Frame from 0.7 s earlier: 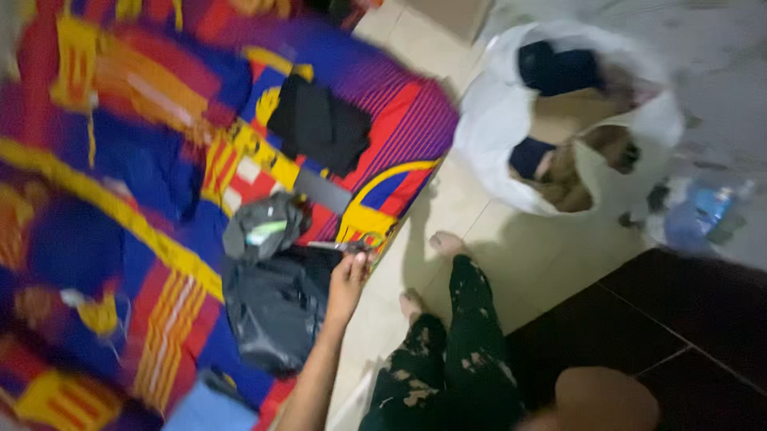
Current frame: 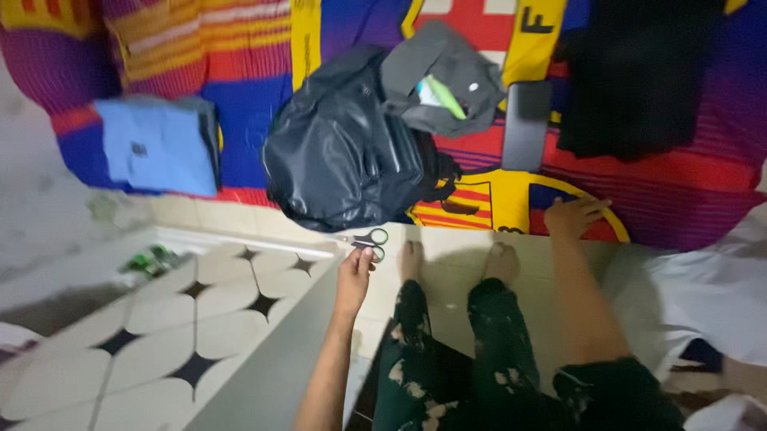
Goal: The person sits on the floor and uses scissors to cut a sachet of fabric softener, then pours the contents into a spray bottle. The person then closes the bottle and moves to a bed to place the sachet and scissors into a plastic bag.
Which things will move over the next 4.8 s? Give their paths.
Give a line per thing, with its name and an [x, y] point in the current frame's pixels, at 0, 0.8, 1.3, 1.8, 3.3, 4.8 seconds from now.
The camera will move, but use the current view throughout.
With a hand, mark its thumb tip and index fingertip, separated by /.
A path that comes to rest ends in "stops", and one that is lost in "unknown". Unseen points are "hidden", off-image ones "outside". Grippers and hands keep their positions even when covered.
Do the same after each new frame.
green-handled scissors: [366, 244] [483, 144] hidden hidden hidden hidden
small gray bag: [441, 81] [444, 84] [448, 84] [460, 88] [405, 75] [27, 225]
left hand: [368, 254]/[373, 263] [417, 113]/[391, 82] [398, 104]/[388, 99] [413, 88]/[417, 82] [402, 139]/[377, 123] [33, 240]/[38, 231]
right hand: [553, 194]/[594, 194] [486, 150]/[487, 150] [455, 130]/[465, 119] [472, 131]/[479, 126] [418, 83]/[423, 104] outside

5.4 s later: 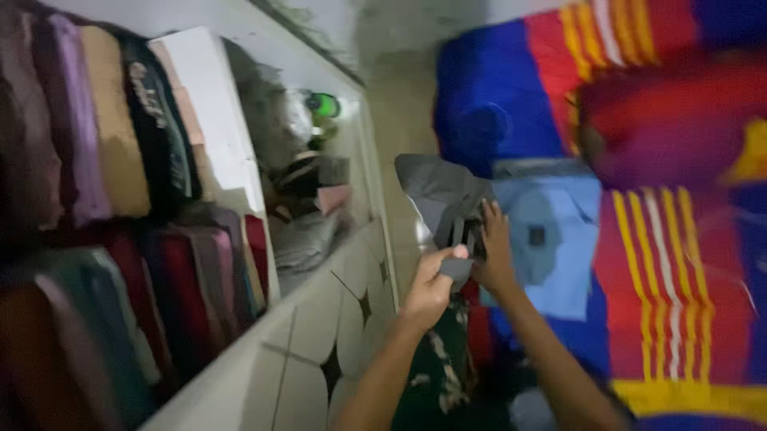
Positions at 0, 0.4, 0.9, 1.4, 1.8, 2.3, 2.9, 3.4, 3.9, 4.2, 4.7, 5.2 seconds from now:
small gray bag: [446, 208] [357, 165] [308, 192] hidden hidden hidden hidden hidden hidden hidden hidden hidden
left hand: [460, 256]/[455, 281] [357, 183]/[374, 189] [320, 222]/[279, 222] [309, 264]/[284, 266] [301, 262]/[285, 264] [320, 265]/[303, 275] [325, 251]/[311, 257] [454, 326]/[441, 301] outside outside outside outside
right hand: [457, 254]/[472, 212] [404, 192]/[378, 173] [327, 206]/[333, 198] [247, 260]/[253, 235] [255, 258]/[254, 235] [271, 250]/[262, 233] [298, 250]/[285, 241] [553, 392]/[552, 366] outside outside outside outside

